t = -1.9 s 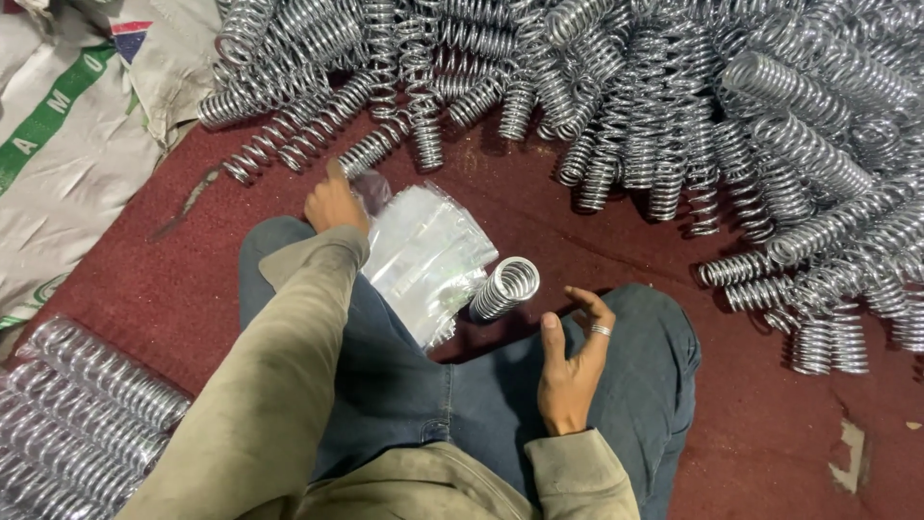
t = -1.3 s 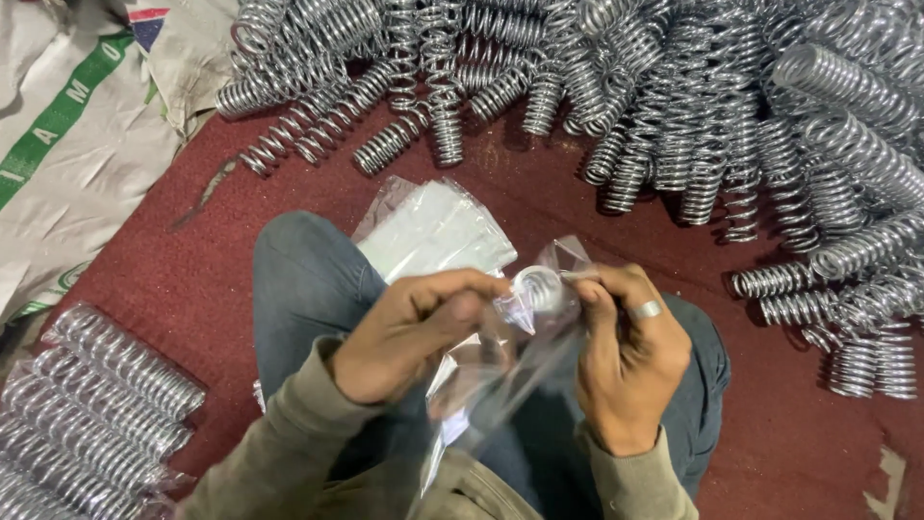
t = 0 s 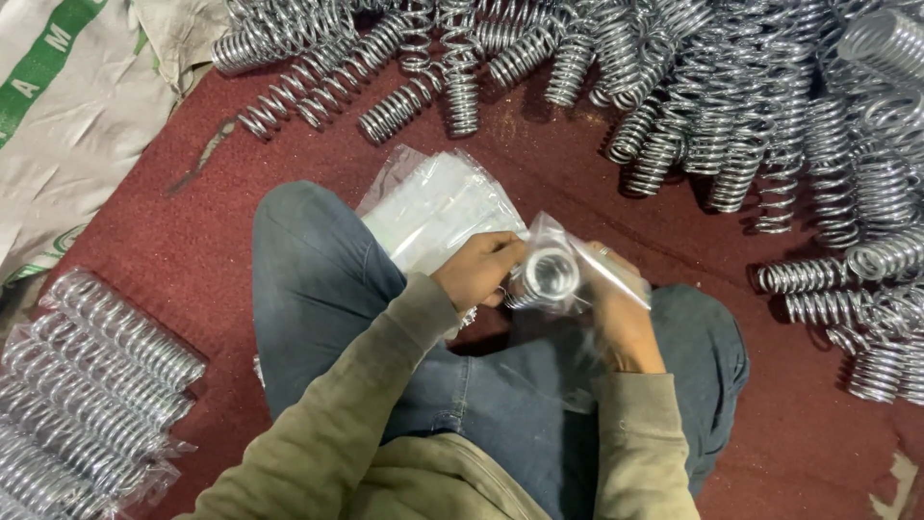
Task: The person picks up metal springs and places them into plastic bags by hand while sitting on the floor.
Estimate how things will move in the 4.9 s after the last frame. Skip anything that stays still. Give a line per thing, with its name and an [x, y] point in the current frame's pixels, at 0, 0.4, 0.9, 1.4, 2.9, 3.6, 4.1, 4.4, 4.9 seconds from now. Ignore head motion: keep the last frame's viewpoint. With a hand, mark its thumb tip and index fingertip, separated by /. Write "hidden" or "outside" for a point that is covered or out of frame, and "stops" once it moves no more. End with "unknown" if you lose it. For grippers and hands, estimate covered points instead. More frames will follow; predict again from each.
silver coil spring: [543, 277] [543, 277] [545, 288] [562, 263] [523, 358] [348, 321] [134, 301] stops
silver coil spring: [400, 107] [400, 107] [400, 107] [400, 107] [400, 107] [400, 107] [400, 107] [400, 107] [434, 114]
clear plastic bag: [567, 282] [542, 290] [557, 266] [575, 244] [542, 344] [364, 308] [135, 301] stops
left hand: [526, 250]/[530, 266] [505, 264]/[505, 274] [502, 274]/[499, 272] [540, 299]/[513, 258] [576, 334]/[584, 320] [415, 315]/[401, 259] [220, 308]/[211, 279] [272, 207]/[290, 179] [438, 173]/[426, 165]
right hand: [559, 250]/[556, 253] [539, 268]/[541, 262] [535, 285]/[547, 263] [526, 320]/[544, 276] [551, 338]/[575, 349] [431, 412]/[435, 334] [447, 434]/[434, 386] [486, 404]/[482, 357] [482, 414]/[475, 377]

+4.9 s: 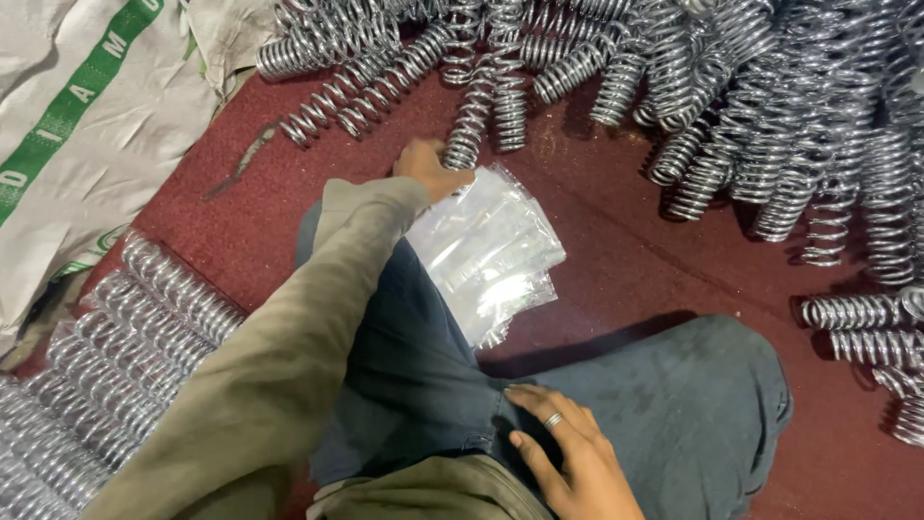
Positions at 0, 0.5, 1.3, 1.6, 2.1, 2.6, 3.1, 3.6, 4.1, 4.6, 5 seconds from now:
silver coil spring: [471, 121] [587, 278] [564, 316] [564, 316] [564, 316] [564, 316] [564, 316] [564, 316] [564, 316] [566, 329] [551, 319]
clear plastic bag: hidden hidden [501, 341] [561, 447] [614, 477] [558, 493] [552, 388] [530, 376] [569, 308] [593, 302] [556, 290]
left hand: [469, 180]/[457, 172] [449, 171]/[452, 168] [489, 284]/[491, 278] [558, 433]/[570, 411] outside [552, 417]/[551, 419] [554, 294]/[554, 305] [529, 279]/[533, 287] [511, 285]/[508, 288] [530, 337]/[531, 288] [557, 323]/[524, 288]
right hand: [514, 435]/[506, 395] [544, 265]/[582, 251] [515, 343]/[584, 259] [660, 378]/[635, 379] [704, 402]/[691, 413] [609, 416]/[618, 429] [596, 308]/[602, 317] [576, 295]/[569, 316] [556, 298]/[556, 289] [562, 340]/[555, 320] [519, 367]/[558, 314]

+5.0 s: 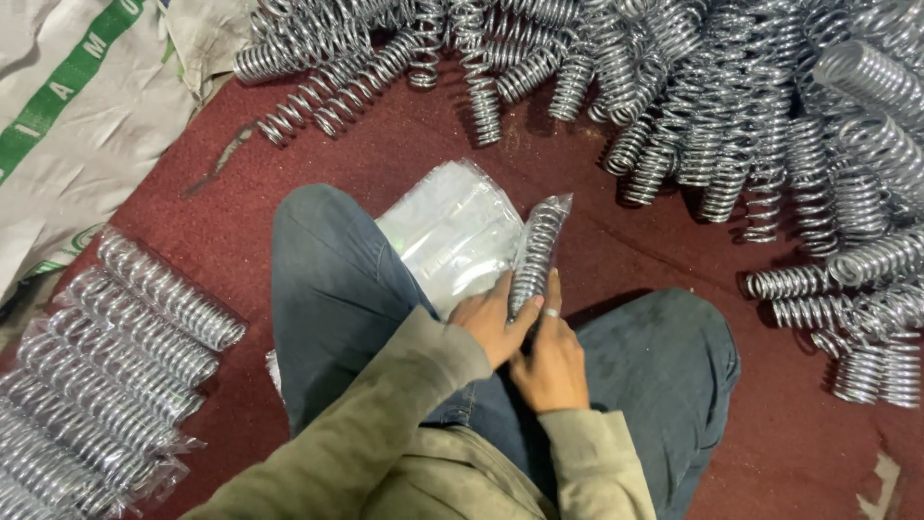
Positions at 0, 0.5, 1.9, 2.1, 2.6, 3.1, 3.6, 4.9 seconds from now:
silver coil spring: [536, 257] [501, 305] [142, 240] [151, 231] stops
silver coil spring: [367, 84] [367, 84] [367, 84] [367, 84] [377, 85] [537, 246] [524, 269] [512, 282]
clear plastic bag: [539, 251] [528, 307] [140, 239] [151, 231] stops
clear plastic bag: hidden hidden hidden hidden hidden hidden [407, 182] [490, 399]
left hand: [540, 298]/[509, 272] [532, 323]/[557, 301] [230, 266]/[200, 245] [282, 162]/[282, 160] [370, 173]/[388, 142] [468, 117]/[467, 142] [385, 177]/[385, 174] [514, 348]/[522, 343]
right hand: [507, 346]/[541, 294] [517, 328]/[516, 331] [439, 396]/[438, 339] [444, 394]/[442, 344] [453, 390]/[449, 347] [486, 238]/[534, 212] [486, 268]/[510, 249] [572, 343]/[558, 351]

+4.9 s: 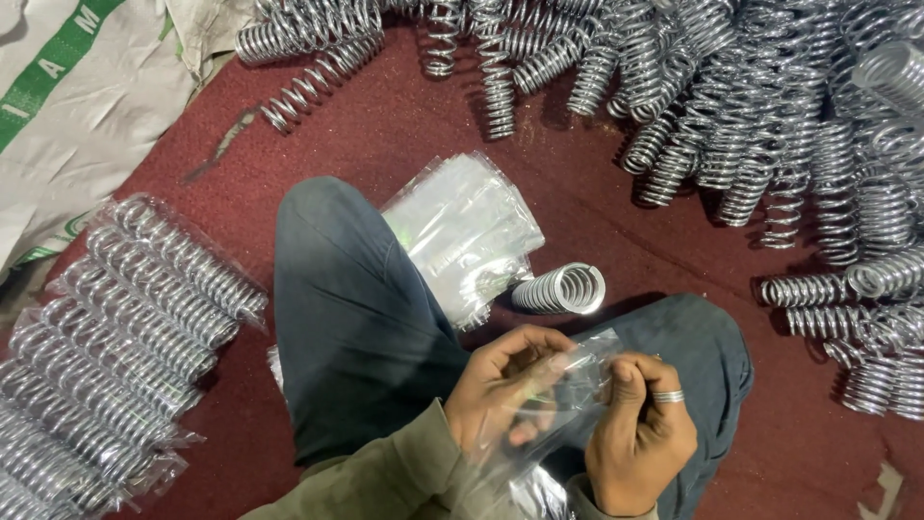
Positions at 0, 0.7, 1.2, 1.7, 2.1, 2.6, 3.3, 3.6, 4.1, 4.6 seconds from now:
silver coil spring: [559, 290] [559, 290] [559, 290] [559, 290] [564, 296] [582, 241] [584, 365] [586, 363] [282, 268] [151, 330]
clear plastic bag: [537, 416] [509, 407] [557, 317] [556, 291] [565, 299] [587, 228] [588, 359] [589, 359] [283, 260] [152, 329]
left hand: [565, 363]/[570, 357] [523, 305]/[529, 350] [566, 253]/[567, 267] [518, 278]/[517, 283] [508, 302]/[519, 280] [568, 298]/[536, 268] [630, 363]/[619, 373] [625, 424]/[601, 311] [342, 276]/[293, 244] [201, 320]/[194, 283]
right hand: [629, 361]/[611, 368] [570, 358]/[561, 368] [602, 271]/[594, 269] [564, 294]/[562, 285] [557, 309]/[559, 290] [525, 328]/[575, 281] [597, 363]/[625, 369] [624, 361]/[616, 353] [477, 438]/[441, 334] [541, 404]/[540, 341]

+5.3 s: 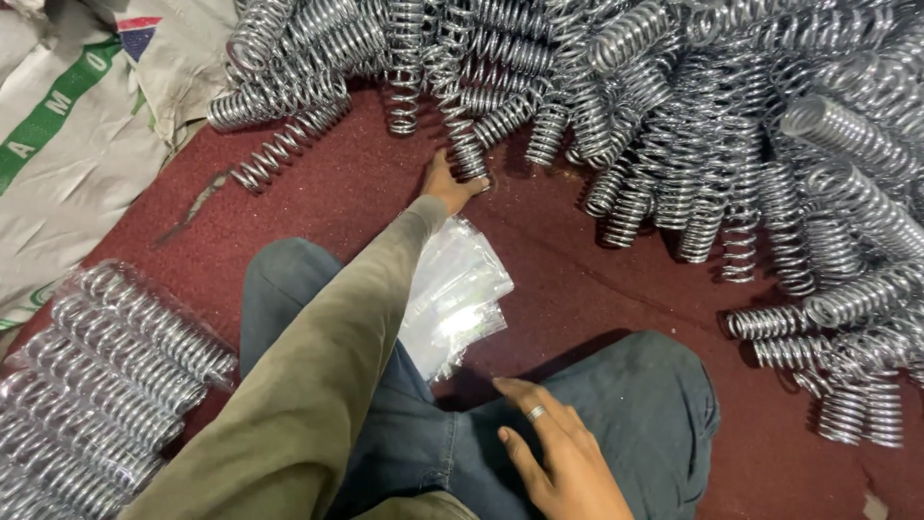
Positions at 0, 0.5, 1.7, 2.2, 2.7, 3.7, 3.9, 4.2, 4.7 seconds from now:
silver coil spring: [463, 142] [544, 235] [520, 349] [520, 349] [520, 349] [520, 349] [520, 349] [520, 349] [528, 344]
clear plastic bag: hidden hidden [506, 407] [471, 496] [482, 440] [536, 360] [536, 346] [543, 338] [530, 321]
left hand: [487, 182]/[449, 148] [497, 305]/[502, 247] [481, 445]/[474, 405] [512, 424]/[515, 424] [505, 346]/[511, 359] [492, 312]/[502, 322] [490, 316]/[502, 327] [487, 317]/[494, 330] [475, 347]/[481, 325]
right hand: [503, 431]/[494, 387] [510, 279]/[598, 243] [568, 360]/[554, 364] [559, 420]/[559, 435] [553, 362]/[554, 374] [566, 352]/[577, 328] [554, 343]/[569, 322] [561, 348]/[567, 335] [531, 355]/[532, 349]

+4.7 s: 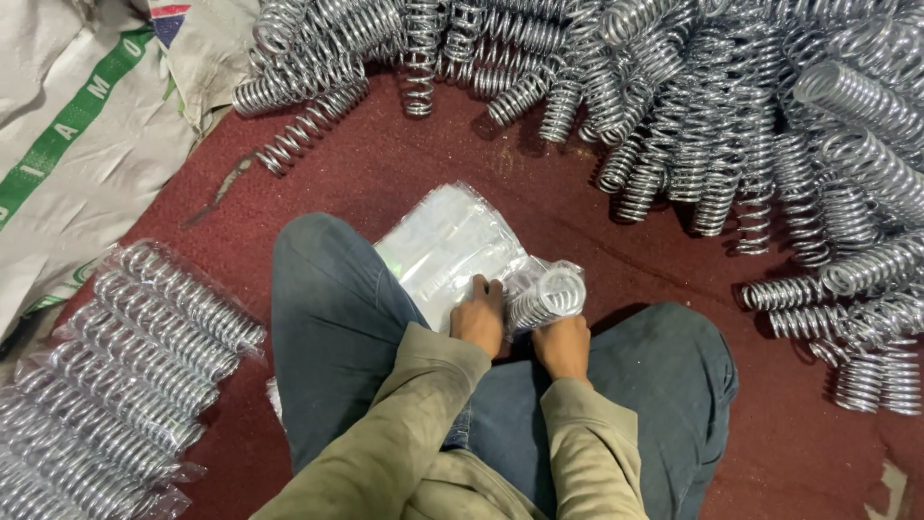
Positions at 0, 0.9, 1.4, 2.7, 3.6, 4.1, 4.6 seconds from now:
silver coil spring: [547, 299] [543, 280] [558, 298] [545, 340] [101, 364] [80, 304] [80, 304]
silver coil spring: [312, 126] [312, 126] [312, 126] [312, 126] [312, 126] [328, 119] [480, 194]
clear plastic bag: [546, 293] [554, 291] [559, 313] [551, 343] [99, 360] [80, 304] [80, 304]
left hand: [492, 317]/[498, 295] [541, 317]/[546, 269] [544, 334]/[559, 281] [539, 388]/[511, 351] [181, 399]/[130, 343] [290, 171]/[295, 154] [466, 126]/[468, 199]
right hand: [546, 327]/[547, 323] [595, 301]/[582, 283] [597, 309]/[589, 300] [608, 374]/[578, 331] [497, 399]/[492, 359] [494, 440]/[490, 399] [440, 260]/[491, 196]

